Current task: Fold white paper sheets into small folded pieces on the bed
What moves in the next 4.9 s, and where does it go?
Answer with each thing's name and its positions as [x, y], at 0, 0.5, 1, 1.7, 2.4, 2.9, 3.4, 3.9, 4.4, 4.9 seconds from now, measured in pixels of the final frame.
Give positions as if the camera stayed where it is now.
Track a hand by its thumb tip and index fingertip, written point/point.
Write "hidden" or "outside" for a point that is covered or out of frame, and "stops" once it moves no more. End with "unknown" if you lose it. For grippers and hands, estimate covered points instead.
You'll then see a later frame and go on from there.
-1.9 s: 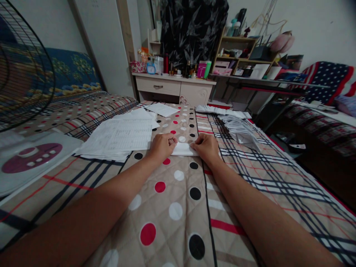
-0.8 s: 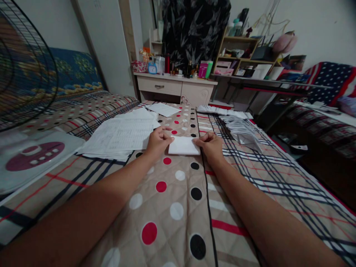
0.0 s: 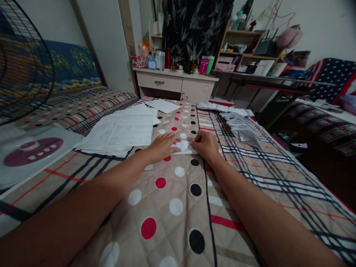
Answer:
small folded white paper sheet: [184, 148] [186, 147] [184, 149] [192, 131] [182, 124] [183, 126] [189, 127] [182, 134] [186, 146] [181, 148]
left hand: [178, 149]/[181, 143] [178, 148]/[179, 144] [177, 153]/[182, 143] [184, 143]/[175, 121] [193, 138]/[188, 142] [187, 141]/[187, 145] [176, 134]/[177, 139] [177, 130]/[177, 131] [185, 140]/[181, 141] [176, 127]/[171, 140]
right hand: [193, 142]/[196, 143] [143, 165]/[165, 135] [179, 166]/[192, 143] [197, 136]/[202, 135] [189, 134]/[192, 144] [189, 136]/[191, 145] [196, 135]/[202, 146] [191, 142]/[198, 151] [189, 142]/[193, 146] [190, 141]/[192, 153]

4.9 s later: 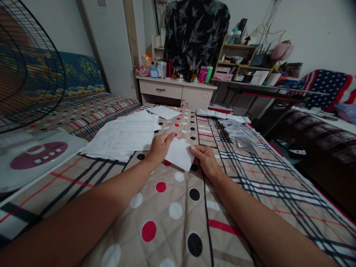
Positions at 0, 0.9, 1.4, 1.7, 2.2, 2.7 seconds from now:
small folded white paper sheet: [180, 154] [189, 130] [189, 137] [182, 131] [182, 134] [194, 134]
left hand: [176, 134]/[171, 146] [190, 148]/[188, 156] [189, 150]/[185, 150] [187, 144]/[182, 144] [186, 147]/[183, 146] [167, 133]/[167, 132]
right hand: [189, 147]/[191, 158] [193, 141]/[196, 150] [191, 145]/[198, 151] [185, 148]/[190, 155] [190, 150]/[194, 156] [201, 147]/[205, 153]

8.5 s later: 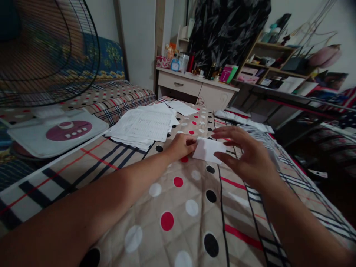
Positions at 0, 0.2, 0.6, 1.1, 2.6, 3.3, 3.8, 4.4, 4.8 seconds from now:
small folded white paper sheet: [209, 151] [209, 148] [205, 138] [204, 144] [204, 146] stops
left hand: [198, 146]/[198, 149] [199, 146]/[198, 148] [196, 136]/[193, 139] [190, 143]/[190, 135] [203, 166]/[202, 167] [205, 167]/[207, 171] [201, 164]/[206, 167] [201, 158]/[198, 160] [197, 155]/[191, 157]
right hand: [214, 149]/[214, 135] [209, 151]/[207, 135] [218, 151]/[211, 154] [221, 159]/[214, 162] [213, 157]/[210, 155] [210, 160]/[214, 158] stops

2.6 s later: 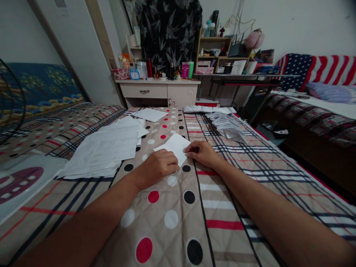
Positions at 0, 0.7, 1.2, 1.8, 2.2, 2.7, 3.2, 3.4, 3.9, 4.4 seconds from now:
left hand: [177, 168]/[177, 170] [178, 169]/[182, 172] [175, 167]/[180, 169] [174, 160]/[173, 163] [171, 158]/[166, 163] [171, 157]/[167, 162] [172, 155]/[167, 159] [172, 156]/[167, 160] [172, 155]/[167, 159] [171, 156]/[170, 157]

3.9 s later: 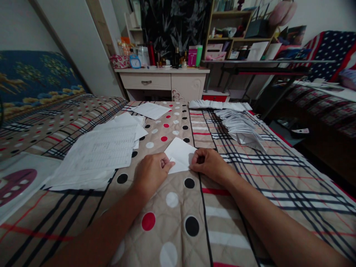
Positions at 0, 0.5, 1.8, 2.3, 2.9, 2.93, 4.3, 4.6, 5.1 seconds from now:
left hand: [173, 163]/[167, 167] [172, 163]/[172, 164] [160, 173]/[173, 169] [169, 173]/[174, 169] [173, 172]/[183, 167] [173, 173]/[183, 168] [171, 185]/[185, 178] stops
right hand: [192, 167]/[193, 166] [192, 167]/[194, 166] [190, 170]/[193, 166] [196, 153]/[198, 148] [205, 146]/[198, 137] [205, 148]/[198, 137] [193, 163]/[195, 164] stops

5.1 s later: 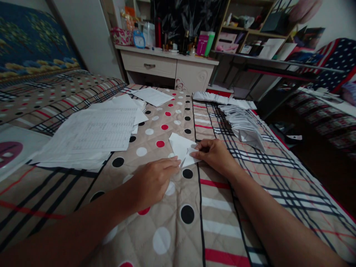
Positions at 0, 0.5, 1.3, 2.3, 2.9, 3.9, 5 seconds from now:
small folded white paper sheet: [183, 149] [183, 148] [182, 148] [188, 147] [188, 149] [191, 136] [196, 148]
left hand: [169, 174]/[184, 171] [168, 175]/[185, 168] [167, 178]/[186, 169] [169, 177]/[187, 168] [168, 177]/[188, 167] [175, 150]/[174, 149] [192, 165]/[187, 171]
right hand: [191, 154]/[196, 155] [191, 154]/[196, 155] [190, 153]/[195, 150] [182, 177]/[186, 158] [204, 154]/[208, 145] [195, 147]/[198, 152] [191, 152]/[195, 148]

